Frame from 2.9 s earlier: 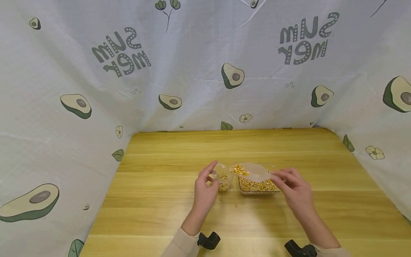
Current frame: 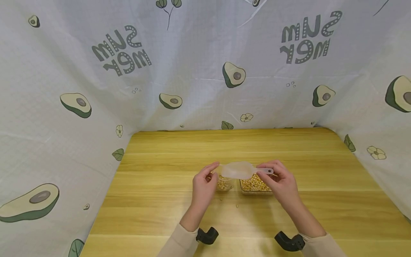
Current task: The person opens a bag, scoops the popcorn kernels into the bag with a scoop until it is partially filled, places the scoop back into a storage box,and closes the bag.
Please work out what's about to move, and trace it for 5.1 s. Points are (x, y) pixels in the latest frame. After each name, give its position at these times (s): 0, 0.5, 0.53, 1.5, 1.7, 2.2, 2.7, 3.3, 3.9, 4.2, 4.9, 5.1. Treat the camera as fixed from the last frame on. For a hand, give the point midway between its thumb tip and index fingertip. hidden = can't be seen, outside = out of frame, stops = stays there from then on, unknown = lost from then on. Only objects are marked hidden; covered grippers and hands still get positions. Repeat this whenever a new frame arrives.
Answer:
translucent plastic scoop: (241, 170) (253, 169) (254, 169) (267, 179) (267, 178) (267, 179) (274, 180) (268, 182) (267, 182) (266, 182) (262, 180) (261, 180)
right hand: (267, 172) (280, 173) (281, 173) (291, 183) (291, 182) (290, 183) (296, 180) (289, 185) (289, 185) (289, 187) (283, 186) (282, 186)

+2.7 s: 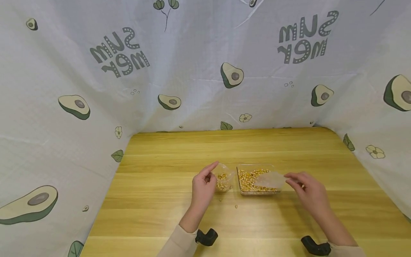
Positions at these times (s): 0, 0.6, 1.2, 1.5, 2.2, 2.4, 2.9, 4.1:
translucent plastic scoop: (272, 180) (267, 182) (266, 182) (265, 182) (261, 180) (260, 180) (259, 179) (264, 178)
right hand: (295, 180) (288, 184) (288, 184) (288, 187) (281, 186) (281, 186) (280, 186) (286, 186)

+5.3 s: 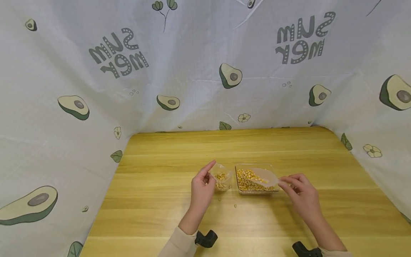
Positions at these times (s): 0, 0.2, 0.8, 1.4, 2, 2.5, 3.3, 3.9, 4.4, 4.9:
translucent plastic scoop: (265, 178) (265, 177) (260, 173) (252, 172) (242, 171) (239, 170) (239, 169) (240, 171) (244, 173) (252, 172)
right hand: (288, 184) (288, 183) (285, 179) (276, 176) (267, 173) (263, 173) (262, 172) (264, 175) (269, 175) (278, 173)

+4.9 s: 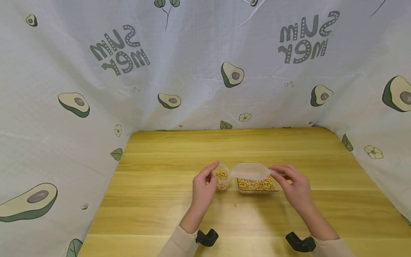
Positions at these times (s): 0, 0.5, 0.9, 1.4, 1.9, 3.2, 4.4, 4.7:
translucent plastic scoop: (253, 171) (263, 172) (269, 176) (272, 177) (271, 177) (260, 177) stops
right hand: (279, 173) (289, 175) (294, 178) (296, 181) (292, 182) (280, 184) (276, 181) (278, 181)

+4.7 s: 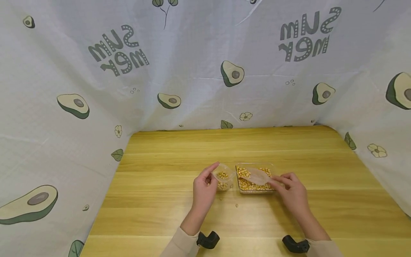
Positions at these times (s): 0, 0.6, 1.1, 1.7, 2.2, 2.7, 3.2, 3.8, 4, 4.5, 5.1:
translucent plastic scoop: (258, 176) (263, 177) (265, 176) (264, 174) (259, 170) (251, 170) (245, 171) (245, 169) (245, 169) (245, 170) (249, 171)
right hand: (279, 181) (284, 183) (287, 181) (286, 179) (281, 174) (274, 173) (269, 173) (268, 170) (268, 170) (269, 171) (274, 173)

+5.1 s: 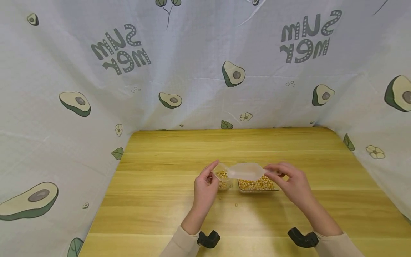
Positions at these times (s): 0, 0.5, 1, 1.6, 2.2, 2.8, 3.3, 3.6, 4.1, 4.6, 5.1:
translucent plastic scoop: (249, 171) (256, 172) (267, 177) (269, 178) (261, 179) (256, 178) (256, 177) (257, 176) (260, 176) (264, 175) (261, 174)
right hand: (274, 173) (280, 175) (289, 178) (291, 179) (281, 183) (275, 183) (276, 182) (277, 182) (281, 183) stops

